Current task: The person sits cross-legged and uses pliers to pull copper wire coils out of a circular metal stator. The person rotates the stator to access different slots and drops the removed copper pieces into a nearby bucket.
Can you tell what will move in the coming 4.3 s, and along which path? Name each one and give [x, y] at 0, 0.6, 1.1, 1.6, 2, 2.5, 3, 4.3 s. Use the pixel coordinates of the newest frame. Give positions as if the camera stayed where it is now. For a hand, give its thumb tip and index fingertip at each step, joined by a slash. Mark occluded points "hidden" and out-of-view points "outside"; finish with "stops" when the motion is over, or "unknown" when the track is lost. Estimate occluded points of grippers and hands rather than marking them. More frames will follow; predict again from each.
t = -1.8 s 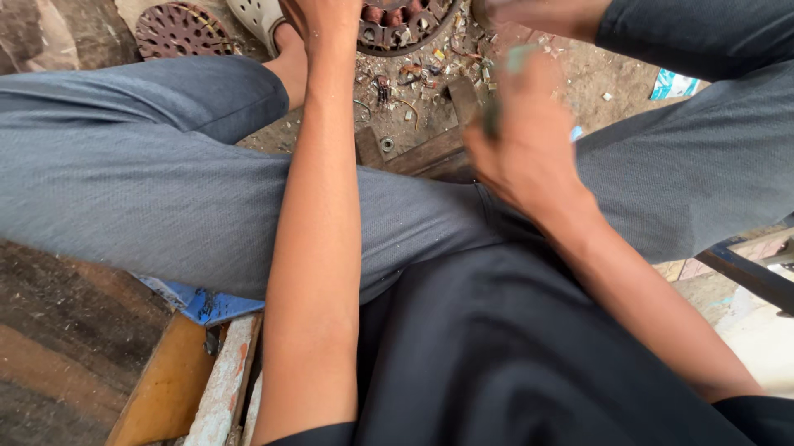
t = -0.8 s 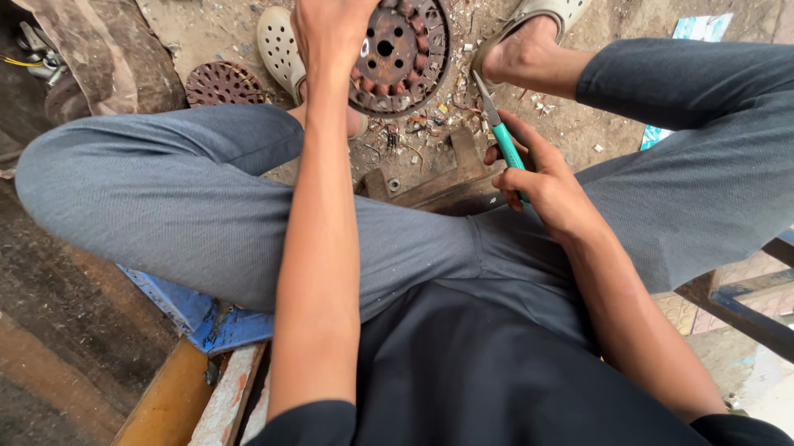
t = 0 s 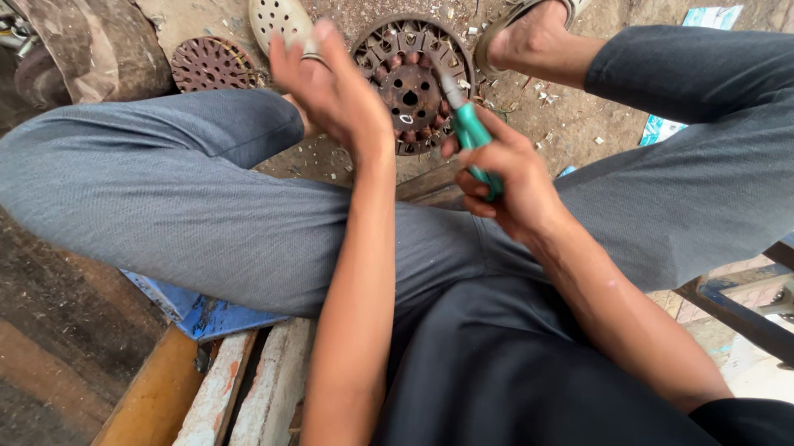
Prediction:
green-handled needle-nose pliers: [466, 119] [466, 94] [461, 100] [471, 118] [535, 89] [480, 115] [488, 58] [541, 109]
left hand: [323, 36]/[284, 35] [393, 13]/[378, 23] [394, 12]/[374, 22] [392, 13]/[378, 20] [390, 9]/[374, 18] [385, 6]/[376, 18] [389, 15]/[377, 20] [393, 13]/[371, 22]
right hand: [471, 159]/[455, 108] [494, 116]/[473, 107] [486, 125]/[457, 109] [489, 162]/[469, 118] [509, 143]/[516, 73] [479, 161]/[477, 77] [524, 104]/[467, 53] [490, 149]/[539, 62]

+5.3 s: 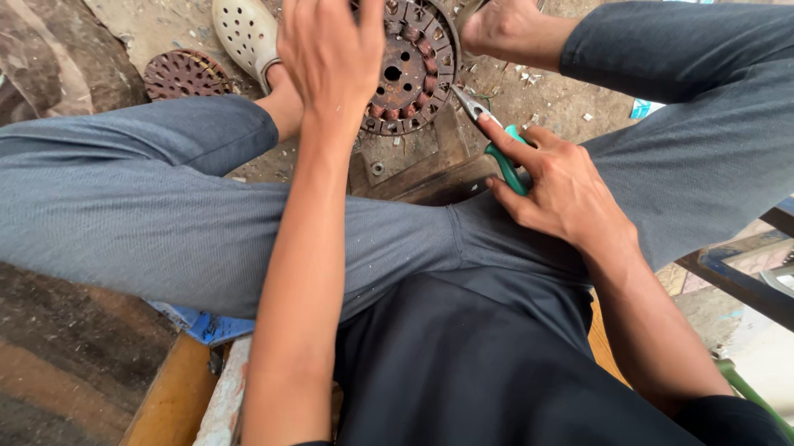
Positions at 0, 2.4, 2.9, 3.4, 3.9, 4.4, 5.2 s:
green-handled needle-nose pliers: [496, 140] [546, 111] [483, 114] [397, 26] [399, 24] outside [453, 122]
round slotted metal stator with copper coils: [393, 73] hidden [365, 12] [375, 21] [377, 19] [375, 17] [369, 47]
right hand: [493, 184]/[481, 111] [527, 154]/[564, 64] [473, 166]/[481, 61] [402, 44]/outside [410, 38]/outside [524, 63]/outside [466, 164]/[430, 103]

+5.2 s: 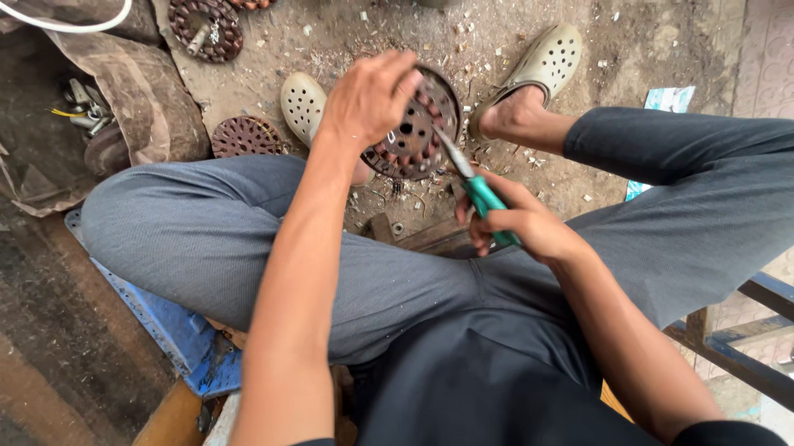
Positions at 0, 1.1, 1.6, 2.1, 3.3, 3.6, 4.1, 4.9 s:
green-handled needle-nose pliers: [476, 188] [508, 150] [506, 168] [483, 156] [470, 157] [472, 161] [469, 167] [490, 181]
round slotted metal stator with copper coils: [408, 126] [428, 139] [430, 146] [424, 133] [411, 126] [411, 129] [415, 131] [424, 132]
left hand: [419, 75]/[416, 58] [433, 78]/[413, 64] [439, 81]/[426, 75] [424, 79]/[413, 73] [426, 60]/[415, 64] [428, 64]/[416, 67] [417, 72]/[381, 57] [423, 76]/[398, 79]
right hand: [487, 223]/[456, 172] [551, 152]/[511, 126] [541, 190]/[525, 160] [512, 171]/[501, 137] [468, 175]/[483, 178] [457, 184]/[482, 192] [471, 182]/[479, 143] [472, 245]/[462, 212]

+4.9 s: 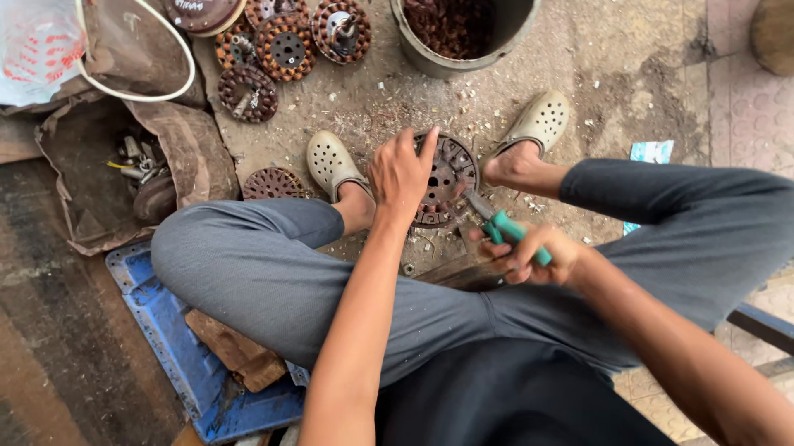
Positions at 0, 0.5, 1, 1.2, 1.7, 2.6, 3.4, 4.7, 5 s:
green-handled needle-nose pliers: [495, 224] [527, 188] [502, 117] [509, 167] [508, 208] [502, 211] [491, 210] [521, 46] [518, 134]
left hand: [433, 134]/[411, 137] [429, 135]/[406, 131] [427, 130]/[406, 129] [432, 129]/[410, 127] [435, 129]/[411, 127] [436, 130]/[412, 128] [440, 132]/[418, 127] [453, 138]/[420, 124] [459, 144]/[424, 125]
right hand: [481, 283]/[470, 253] [532, 225]/[514, 201] [501, 145]/[498, 107] [515, 202]/[490, 174] [522, 232]/[497, 193] [539, 234]/[490, 200] [497, 224]/[500, 227] [525, 77]/[528, 38] [526, 161]/[507, 146]

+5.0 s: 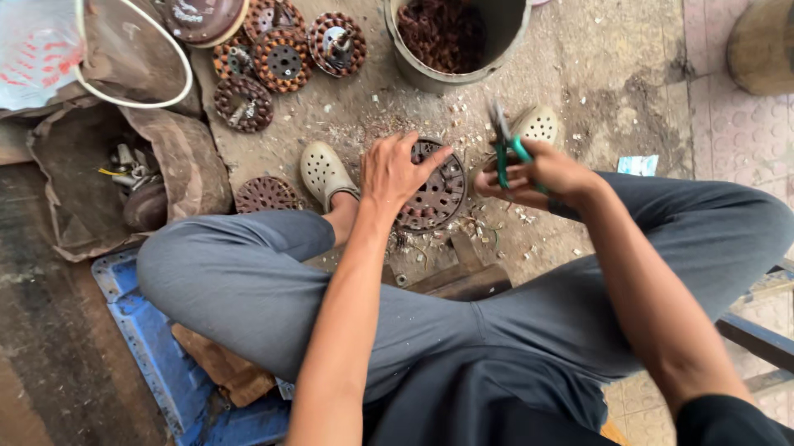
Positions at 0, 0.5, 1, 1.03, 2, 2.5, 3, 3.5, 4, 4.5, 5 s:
green-handled needle-nose pliers: [509, 146] [502, 212] [482, 204] [484, 204] [456, 229] [507, 139] [468, 211] [490, 198] [482, 208] [483, 207] [468, 202]
round slotted metal stator with copper coils: [423, 187] [413, 180] [416, 181] [416, 181] [419, 181] [415, 181] [415, 178] [415, 177] [405, 176] stops
left hand: [451, 154]/[417, 136] [443, 134]/[422, 130] [444, 134]/[419, 143] [444, 134]/[419, 143] [446, 134]/[421, 134] [442, 136]/[422, 125] [441, 136]/[422, 123] [408, 125]/[382, 125] [419, 126]/[394, 125] stops
right hand: [516, 172]/[498, 158] [506, 237]/[492, 217] [491, 218]/[486, 203] [491, 217]/[485, 201] [476, 272]/[458, 250] [498, 177]/[505, 158] [479, 216]/[472, 209] [515, 224]/[495, 210] [500, 226]/[492, 217] [495, 225]/[483, 207] [484, 213]/[474, 196]

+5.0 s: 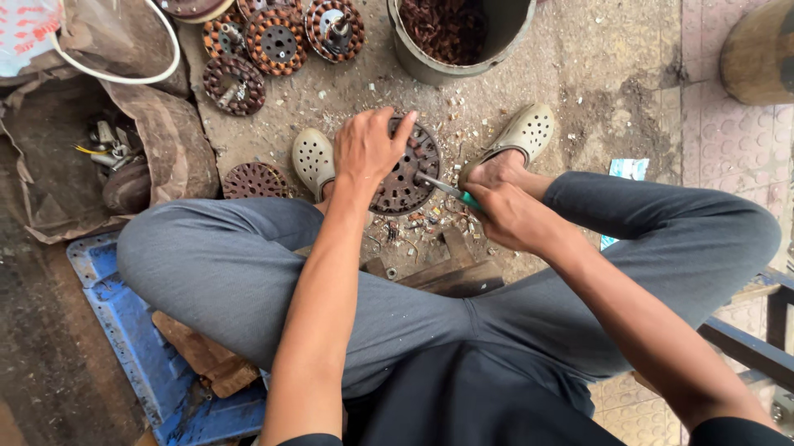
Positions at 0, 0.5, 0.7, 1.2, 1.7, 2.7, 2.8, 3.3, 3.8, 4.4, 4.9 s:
green-handled needle-nose pliers: [463, 197] [455, 207] [457, 207] [455, 203] [433, 227] [457, 210] [456, 207] [450, 211] [508, 173] [482, 132] [458, 199]
right hand: [479, 209]/[469, 191] [451, 208]/[440, 226] [469, 220]/[447, 230] [471, 233]/[469, 191] [437, 232]/[426, 244] [476, 233]/[449, 221] [470, 230]/[444, 226] [455, 237]/[459, 215] [496, 215]/[480, 191] [485, 162]/[467, 145] [464, 220]/[454, 192]

